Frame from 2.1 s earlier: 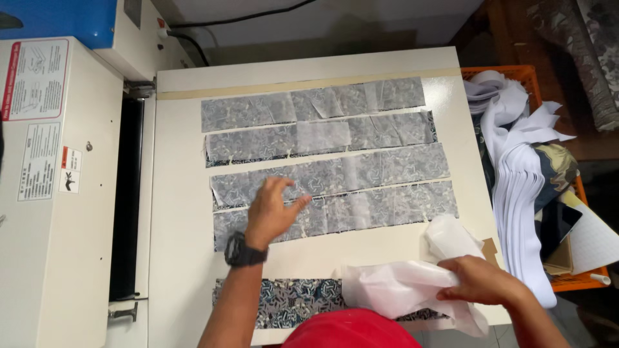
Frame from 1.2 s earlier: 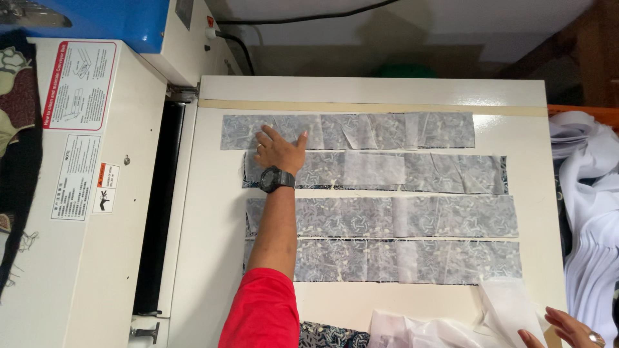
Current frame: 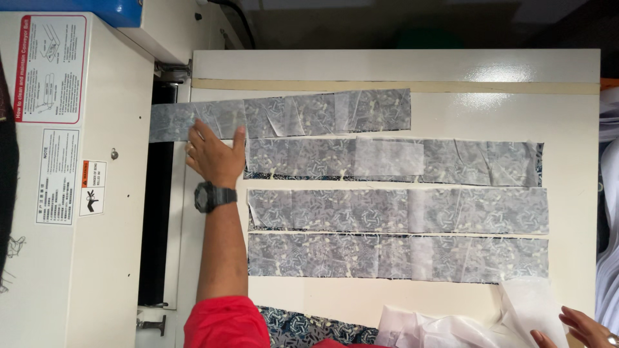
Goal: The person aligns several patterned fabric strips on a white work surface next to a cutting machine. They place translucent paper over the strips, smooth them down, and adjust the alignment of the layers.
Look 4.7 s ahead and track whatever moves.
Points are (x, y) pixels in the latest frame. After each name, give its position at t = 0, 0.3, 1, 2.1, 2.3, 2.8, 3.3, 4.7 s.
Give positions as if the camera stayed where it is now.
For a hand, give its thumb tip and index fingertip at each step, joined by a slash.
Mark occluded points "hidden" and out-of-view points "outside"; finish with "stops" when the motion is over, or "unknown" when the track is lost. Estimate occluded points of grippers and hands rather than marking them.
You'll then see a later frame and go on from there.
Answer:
patterned fabric strip with translucent backing: (280, 115) (232, 110) stops
patterned fabric strip with translucent backing: (393, 161) (393, 161) (340, 162) (308, 165) (306, 166) (299, 169) (296, 169) (297, 160)
left hand: (243, 128)/(196, 120) (310, 186)/(269, 161) (253, 179)/(211, 172) (234, 172)/(186, 171) (232, 174)/(183, 172) (234, 179)/(183, 176) (233, 176)/(184, 174) (205, 155)/(163, 165)
right hand: (533, 316)/(571, 302) (530, 322)/(556, 300) (526, 327)/(553, 305) (506, 333)/(529, 306) (497, 280)/(514, 266) (413, 180)/(435, 149) (415, 168)/(435, 143) (479, 254)/(493, 236)

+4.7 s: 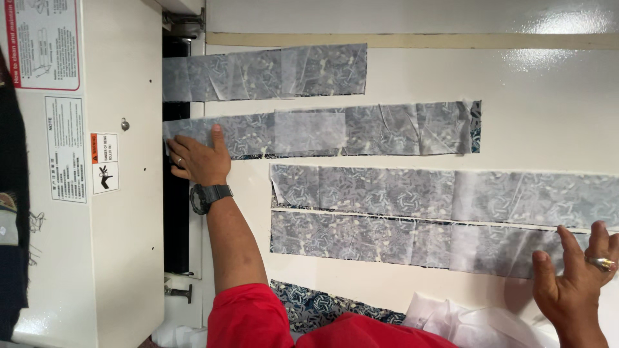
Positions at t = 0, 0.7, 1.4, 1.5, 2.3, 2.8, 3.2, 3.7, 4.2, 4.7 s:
patterned fabric strip with translucent backing: (321, 132) (319, 130) (256, 149) stops
patterned fabric strip: (452, 195) (452, 195) (452, 195) (452, 195) (404, 203) (394, 196) (389, 197) (377, 203) stops
long translucent paper strip: (372, 191) (372, 191) (372, 191) (372, 191) (327, 194) (319, 193) (315, 193) stops
short translucent paper strip: (540, 200) (540, 200) (540, 200) (540, 200) (540, 200) (480, 193) (477, 194) (473, 201) stops
left hand: (219, 126)/(175, 136) (249, 140)/(202, 141) (275, 173)/(228, 161) (290, 197)/(247, 181) (292, 205)/(247, 194) (294, 200)/(250, 188) (281, 205)/(239, 194) (229, 208)/(216, 210) (228, 208)/(221, 207) (227, 211)/(220, 208)
right hand: (534, 253)/(555, 232) (544, 265)/(565, 250) (550, 274)/(567, 258) (547, 274)/(566, 257) (553, 285)/(574, 267) (462, 229)/(480, 196) (458, 225)/(478, 195) (387, 207)/(398, 204) (371, 205)/(386, 197) (387, 203)/(389, 196)

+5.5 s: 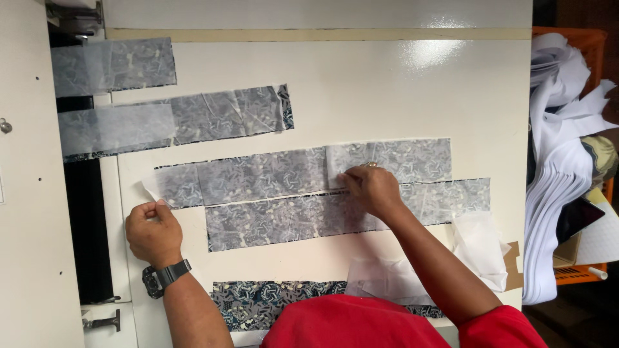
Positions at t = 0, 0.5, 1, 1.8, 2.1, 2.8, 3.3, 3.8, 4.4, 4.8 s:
long translucent paper strip: (247, 178) (237, 176) (240, 175) (239, 185) (311, 211) (388, 302) (386, 343) (361, 292) (260, 190) (253, 178)
short translucent paper strip: (390, 162) (389, 160) (389, 162) (444, 152) (478, 172) stops
left hand: (162, 203)/(158, 209) (154, 201)/(150, 207) (161, 198)/(156, 202) (150, 210)/(149, 212) (269, 243)/(272, 242) (360, 300)/(351, 290) (360, 287)/(352, 296) (335, 305)/(323, 286) (167, 184)/(167, 189) (161, 183)/(152, 183)
right hand: (343, 176)/(348, 176) (339, 172)/(346, 174) (335, 176)/(346, 176) (488, 158)/(485, 159) (505, 189)/(519, 177) (378, 293)/(371, 289) (371, 273)/(368, 270) (394, 212)/(388, 220) (348, 165)/(352, 161) (339, 157)/(346, 158)

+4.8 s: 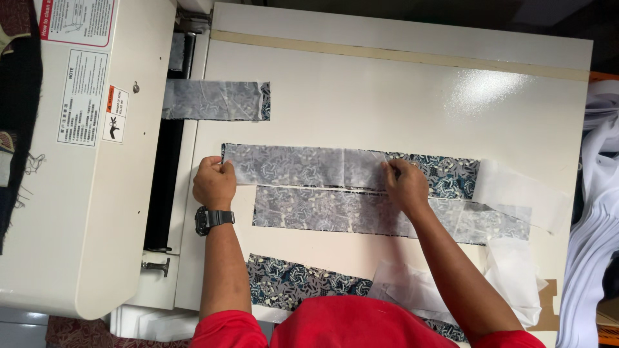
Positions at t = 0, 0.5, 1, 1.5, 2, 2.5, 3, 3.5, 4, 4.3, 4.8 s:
short translucent paper strip: (521, 195) (521, 195) (521, 195) (521, 195) (519, 195) (526, 192) (426, 175) (418, 178) (424, 175) (429, 173) (440, 174)
left hand: (227, 162)/(219, 161) (227, 162)/(218, 163) (274, 163)/(239, 146) (282, 167)/(239, 149) (377, 179)/(380, 167) (394, 178)/(397, 161) (369, 160)/(369, 158) (374, 164)/(371, 149) (375, 157)/(367, 149) (379, 154)/(366, 150) (380, 157)/(385, 151)
right hand: (384, 164)/(389, 167) (382, 163)/(387, 167) (349, 186)/(356, 164) (371, 180)/(400, 152) (549, 206)/(573, 213) (561, 201)/(568, 207) (387, 192)/(413, 154) (447, 180)/(477, 175) (467, 176)/(476, 185) (471, 177)/(482, 183) (481, 182)/(497, 176)

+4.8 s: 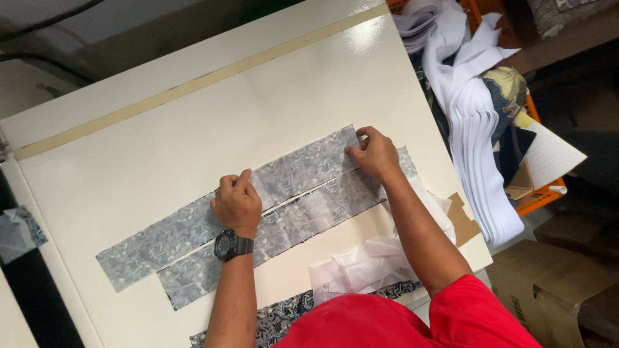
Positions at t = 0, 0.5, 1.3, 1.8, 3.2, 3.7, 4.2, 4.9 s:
patterned fabric strip: (231, 204) (231, 204) (232, 207) (206, 218) (99, 287) stops
patterned fabric strip with translucent backing: (289, 226) (289, 226) (289, 226) (289, 226) (295, 232) (288, 229) (255, 243) (205, 259)
long translucent paper strip: (178, 233) (178, 233) (179, 237) (147, 245) (48, 310) stops
short translucent paper strip: (304, 168) (306, 165) (291, 178) (256, 197) (169, 242) stops
left hand: (249, 181)/(250, 173) (265, 185)/(251, 172) (235, 226)/(196, 220) (194, 235)/(147, 239) (149, 289)/(120, 296) (223, 290)/(184, 292) (190, 286)/(142, 300) (116, 300)/(72, 328)
right hand: (347, 150)/(359, 136) (350, 145)/(363, 134) (324, 188)/(331, 161) (298, 199)/(301, 172) (357, 199)/(366, 177) (403, 180)/(416, 163) (406, 184)/(418, 171) (412, 175)/(424, 163)

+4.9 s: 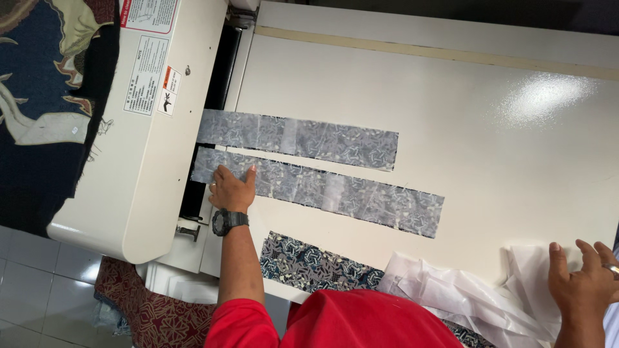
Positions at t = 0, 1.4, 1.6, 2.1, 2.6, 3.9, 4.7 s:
patterned fabric strip with translucent backing: (317, 189) (271, 179) stops
crumpled bunch of translucent paper: (484, 298) (489, 293) (493, 277) (525, 255) (520, 262) stops
dark patterned fabric strip: (368, 280) (381, 293) (373, 289) (365, 290) (356, 295) (342, 296) (357, 262)
left hand: (254, 169)/(219, 166) (288, 258)/(274, 256) (281, 254)/(270, 253) (261, 254)/(252, 249) (246, 263)/(242, 270) (205, 335)/(198, 277) (241, 247)/(242, 225)
right hand: (558, 254)/(579, 253) (464, 296)/(472, 277) (490, 271)/(498, 266) (531, 244)/(578, 231) (406, 299)/(409, 288) (510, 309)/(502, 316) (443, 274)/(451, 271)

